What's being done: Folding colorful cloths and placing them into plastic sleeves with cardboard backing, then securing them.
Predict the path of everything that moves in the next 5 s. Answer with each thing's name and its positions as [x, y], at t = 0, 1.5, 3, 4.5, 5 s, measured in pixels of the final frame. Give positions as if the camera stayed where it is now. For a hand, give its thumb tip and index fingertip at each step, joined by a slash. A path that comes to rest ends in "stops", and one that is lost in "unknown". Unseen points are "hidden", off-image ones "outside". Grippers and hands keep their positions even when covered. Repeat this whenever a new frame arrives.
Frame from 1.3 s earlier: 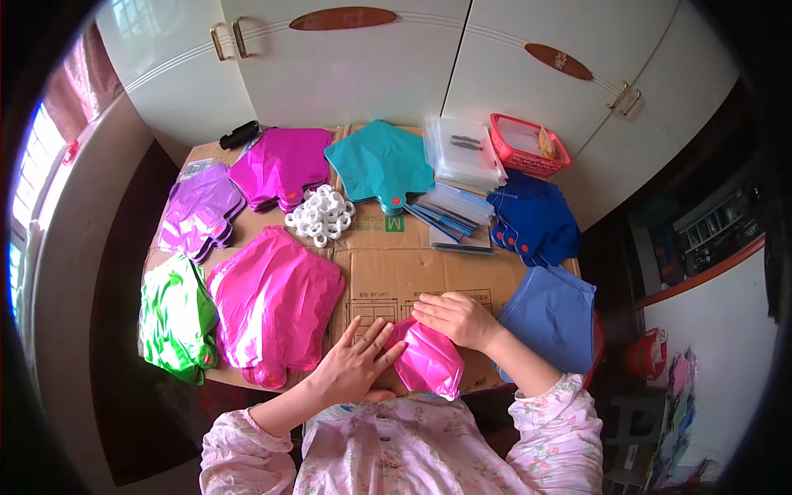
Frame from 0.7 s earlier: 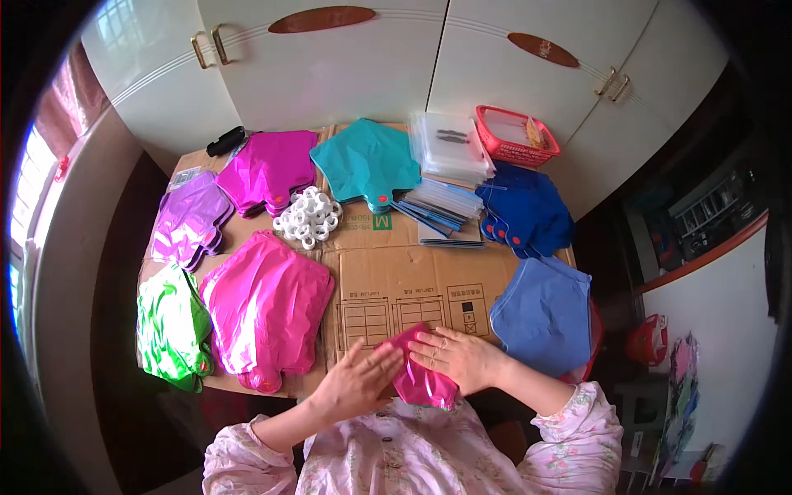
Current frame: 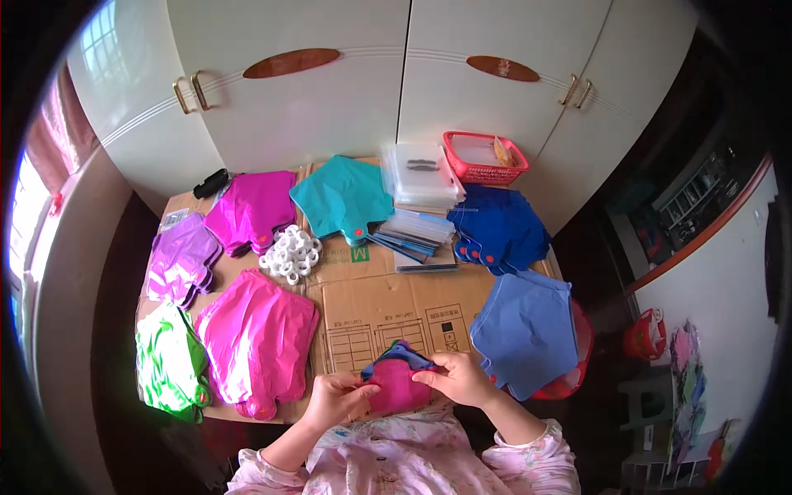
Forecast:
left hand: [375, 385]/[362, 397] [368, 363]/[371, 368] [369, 384]/[369, 377] [374, 388]/[378, 356] [403, 266]/[399, 263]
right hand: [413, 380]/[417, 371] [418, 355]/[420, 350] [407, 361]/[407, 353] [398, 400]/[396, 359] [395, 410]/[396, 367]

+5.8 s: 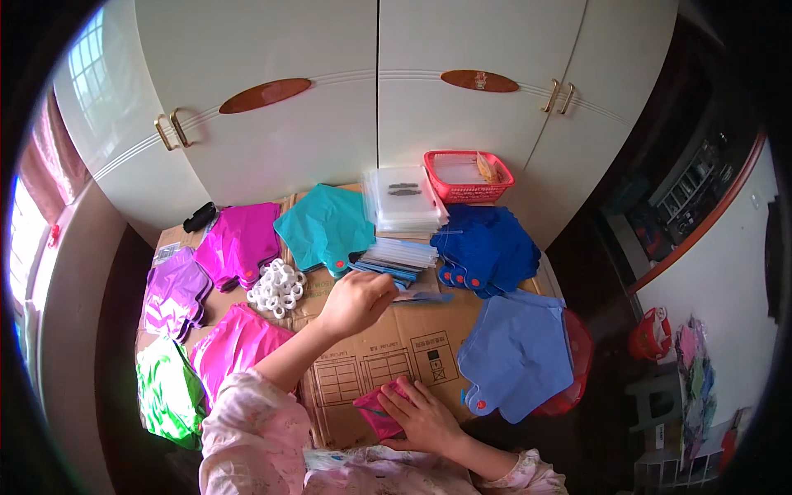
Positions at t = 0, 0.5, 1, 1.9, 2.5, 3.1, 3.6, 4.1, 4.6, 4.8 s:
folded pink foil balloon bundle: [380, 411] [390, 403] [353, 382] [356, 407] [349, 406] [350, 407] [358, 372] [352, 377] stops
cardboard backing card with blue flap: [415, 296] [353, 368] [355, 366] [348, 355] [348, 355] [348, 355] [355, 366] stops
left hand: [394, 293]/[388, 292] [319, 419]/[318, 411] [353, 435]/[343, 415] [330, 401]/[339, 387] [319, 396]/[332, 382] [318, 391]/[327, 389] [348, 434]/[342, 414] [365, 436]/[358, 404] [373, 439]/[370, 404] [375, 440]/[371, 403]
right hand: [385, 438]/[384, 396] [396, 410]/[397, 396] [353, 383]/[347, 363] [364, 417]/[355, 413] [365, 409]/[354, 405] [361, 412]/[356, 408] [362, 373]/[360, 357] [358, 385]/[360, 358] [364, 380]/[345, 353] [364, 384]/[346, 353]

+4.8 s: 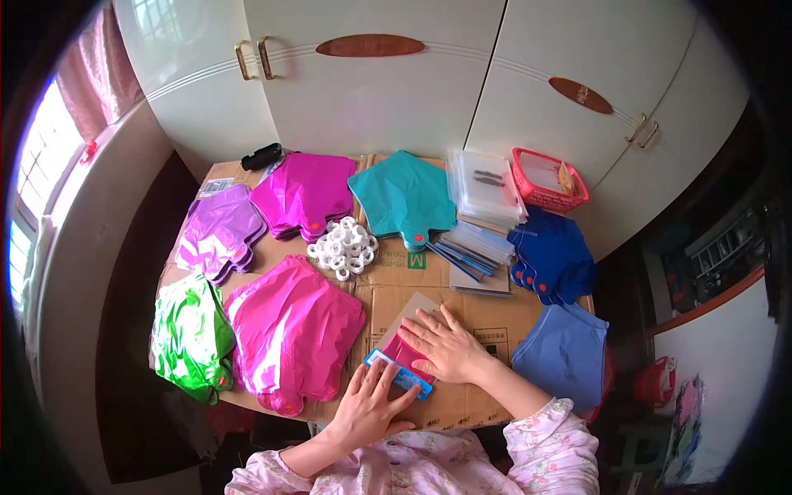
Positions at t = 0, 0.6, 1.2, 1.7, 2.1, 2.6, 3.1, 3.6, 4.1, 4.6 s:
small white ribbon roll: hidden hidden [349, 247] [424, 328] [420, 333] hidden hidden hidden hidden hidden
left hand: [412, 425]/[420, 387] [400, 400]/[418, 383] [407, 402]/[424, 382] [404, 404]/[423, 383] [403, 406]/[422, 383] [401, 407]/[422, 384] [401, 406]/[423, 383] [405, 401]/[425, 384] [413, 393]/[424, 380] [423, 394]/[434, 369]
right hand: [413, 365]/[402, 330] [383, 317]/[373, 293] [348, 249]/[349, 249] [434, 334]/[437, 324] [423, 340]/[418, 327] [412, 354]/[411, 345] [421, 341]/[421, 339] [396, 335]/[406, 329] [393, 324]/[387, 305] [502, 201]/[495, 191]

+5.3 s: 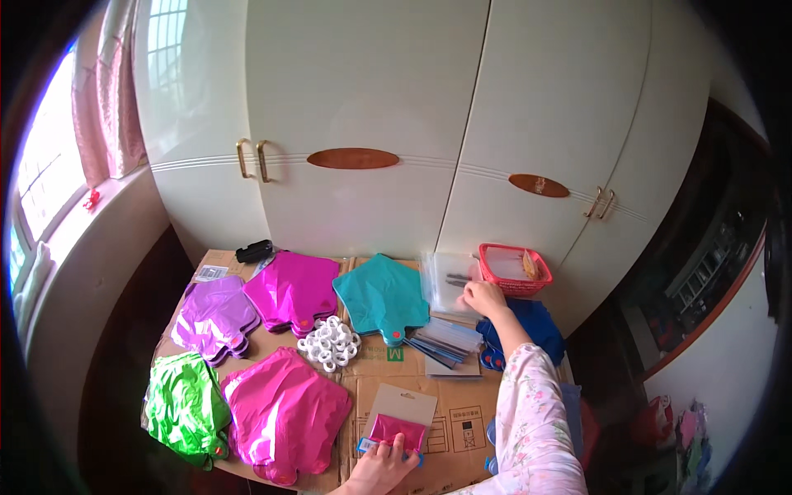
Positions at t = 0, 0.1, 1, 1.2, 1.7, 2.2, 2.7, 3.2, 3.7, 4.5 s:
folded pink foil balloon bundle: [397, 433] [397, 433] [385, 414] [384, 416] [371, 459] [376, 463] [382, 467] [392, 474] [395, 469] [399, 460]
cardboard backing card with blue flap: [398, 423] [401, 422] [389, 403] [388, 405] [376, 450] [380, 453] [386, 457] [395, 464] [399, 459] [402, 452]
clear plastic sleeve: [453, 285] [457, 283] [450, 414] [441, 423] [439, 413] [439, 411] [435, 412] [427, 412] stops
left hand: [403, 462]/[412, 451] [404, 464]/[413, 452] [386, 450]/[389, 428] [376, 448]/[387, 429] [362, 490]/[378, 480] [368, 493]/[385, 485] outside/[391, 489] outside outside/[403, 489] [388, 492]/[408, 482]
right hand: [463, 293]/[467, 288] [462, 300]/[466, 283] [446, 415]/[455, 401] [432, 439]/[439, 423] [434, 438]/[437, 431] [436, 439]/[435, 426] [435, 436]/[436, 435] [421, 435]/[424, 437] stops

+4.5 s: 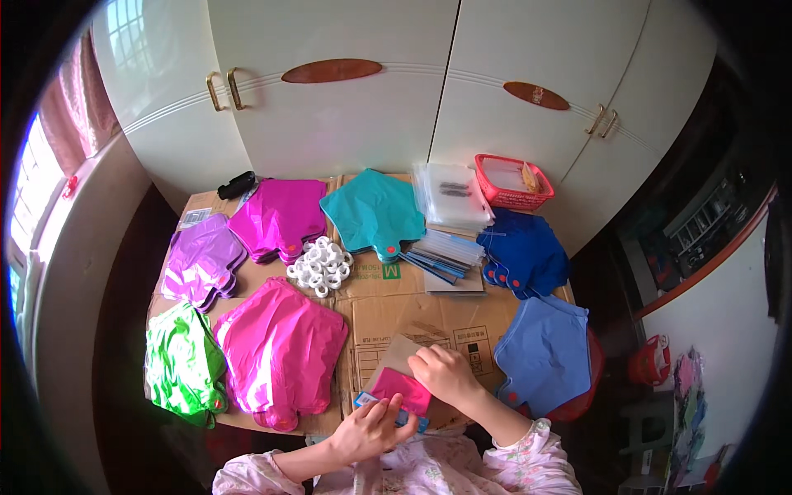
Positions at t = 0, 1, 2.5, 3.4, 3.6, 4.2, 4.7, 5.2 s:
folded pink foil balloon bundle: [401, 391] [409, 370] [403, 360] [401, 354] stops
cardboard backing card with blue flap: [403, 382] [414, 360] [405, 342] [402, 338] stops
clear plastic sleeve: [427, 334] [431, 324] [407, 319] [401, 321] [398, 322] [392, 330] [396, 335] [396, 336]
left hand: [393, 429]/[413, 416] [405, 403]/[419, 394] [379, 381]/[384, 380] stops
right hand: [420, 366]/[422, 367] [440, 366]/[443, 351] [434, 386]/[422, 380] [429, 375]/[422, 372] [425, 375]/[420, 372] [416, 375]/[419, 369] [416, 377]/[421, 368] [420, 370]/[425, 365]

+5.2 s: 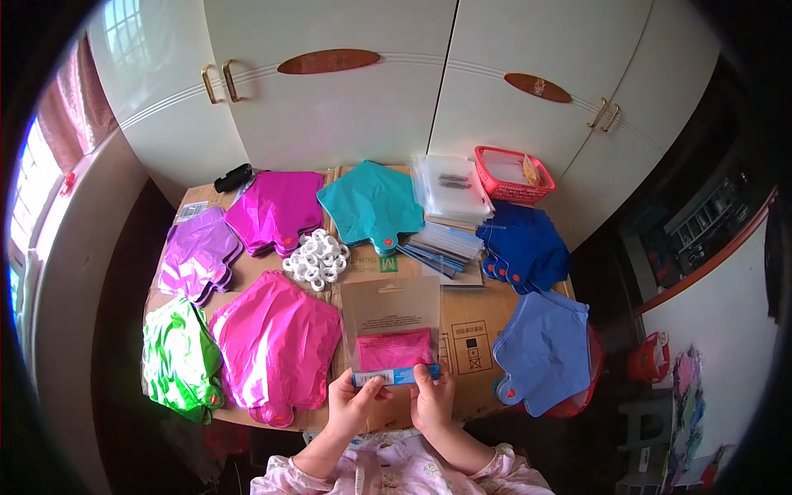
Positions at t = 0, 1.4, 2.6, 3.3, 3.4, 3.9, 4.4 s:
folded pink foil balloon bundle: [394, 350] [386, 353] [384, 387] [402, 363] [398, 360] [397, 349] [395, 348]
cardboard backing card with blue flap: [392, 332] [389, 338] [400, 378] [405, 352] [400, 350] [396, 337] [393, 338]
clear plastic sleeve: [392, 330] [390, 338] [397, 379] [403, 355] [400, 353] [395, 342] [393, 343]
left hand: [378, 377]/[378, 372] [379, 379]/[380, 368] [355, 394]/[356, 384] [385, 404]/[394, 385] [387, 405]/[399, 388] [396, 392]/[405, 376] [391, 393]/[403, 376]
right hand: [417, 365]/[422, 360] [405, 384]/[407, 379] [453, 361]/[448, 351] [416, 313]/[414, 303] [407, 310]/[405, 300] [476, 254]/[473, 250] [467, 258]/[470, 256]

